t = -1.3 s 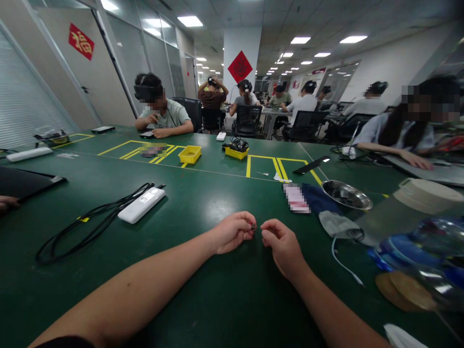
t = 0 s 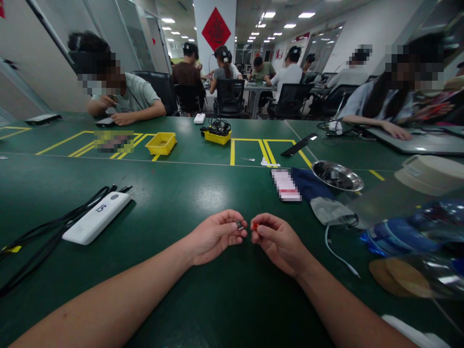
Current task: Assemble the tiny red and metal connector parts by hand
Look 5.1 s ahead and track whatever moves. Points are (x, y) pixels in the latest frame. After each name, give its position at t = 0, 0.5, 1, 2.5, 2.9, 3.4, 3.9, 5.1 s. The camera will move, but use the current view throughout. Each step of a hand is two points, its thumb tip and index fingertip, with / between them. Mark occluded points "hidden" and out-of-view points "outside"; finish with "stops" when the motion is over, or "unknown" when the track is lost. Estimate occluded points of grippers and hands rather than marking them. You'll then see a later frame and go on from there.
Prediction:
right hand: (258, 229)/(256, 223) (255, 234)/(254, 225) (252, 231)/(250, 222) (262, 219)/(255, 216) (256, 224)/(253, 221) (256, 225)/(252, 219) (254, 229)/(253, 223) (258, 223)/(253, 221)

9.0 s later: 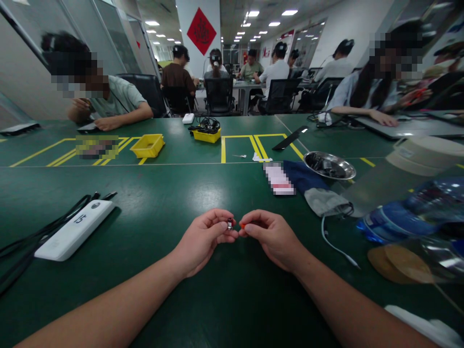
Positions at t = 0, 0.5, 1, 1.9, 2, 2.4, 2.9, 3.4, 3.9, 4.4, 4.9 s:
left hand: (230, 224)/(233, 218) (231, 225)/(234, 219) (230, 225)/(232, 219) (232, 228)/(234, 218) (233, 229)/(234, 218) (233, 234)/(234, 225) (235, 234)/(236, 221) (232, 228)/(235, 218) stops

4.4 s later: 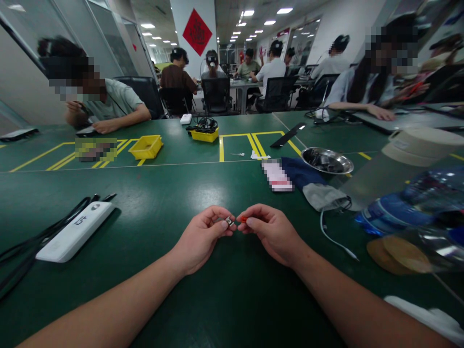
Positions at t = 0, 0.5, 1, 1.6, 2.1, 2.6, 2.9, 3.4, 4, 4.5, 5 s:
small dark red and metal connector: (230, 221) (229, 223) (233, 224) (234, 228) (235, 233) (239, 226) hidden hidden hidden (126, 203) (227, 223)
tiny orange-red plastic piece: (244, 220) (244, 220) (242, 222) (238, 231) (236, 238) (240, 231) hidden hidden hidden hidden hidden
left hand: (230, 222)/(231, 217) (230, 222)/(231, 218) (231, 224)/(233, 219) (232, 224)/(237, 226) (234, 229)/(240, 232) (228, 219)/(239, 225) (237, 230)/(241, 230) (227, 224)/(226, 226) (172, 200)/(173, 201) (113, 180)/(130, 186) (212, 203)/(222, 197)
right hand: (246, 221)/(244, 218) (247, 221)/(246, 217) (245, 226)/(245, 220) (239, 234)/(241, 231) (236, 243)/(230, 226) (241, 233)/(230, 221) (236, 237)/(229, 223) (242, 223)/(238, 209) (242, 223)/(236, 218) (244, 220)/(236, 221) (245, 220)/(238, 220)

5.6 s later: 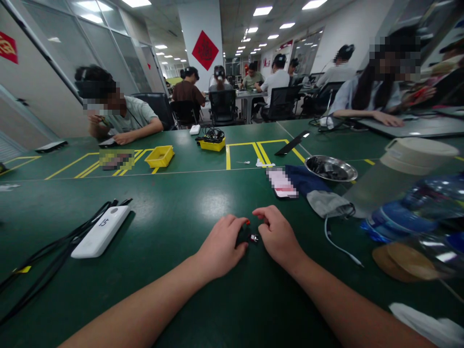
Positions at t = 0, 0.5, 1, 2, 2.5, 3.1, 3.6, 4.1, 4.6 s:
small dark red and metal connector: (254, 238) (241, 233) (238, 232) (238, 226) stops
left hand: (243, 246)/(252, 224) (240, 237)/(243, 234) (241, 234)/(246, 227) (237, 223)/(242, 220) (237, 222)/(240, 219) (239, 226)/(242, 219) (241, 229)/(243, 217) (241, 229)/(242, 217) (236, 224)/(241, 218)
right hand: (264, 225)/(252, 215) (250, 232)/(247, 229) (253, 224)/(250, 223) stops

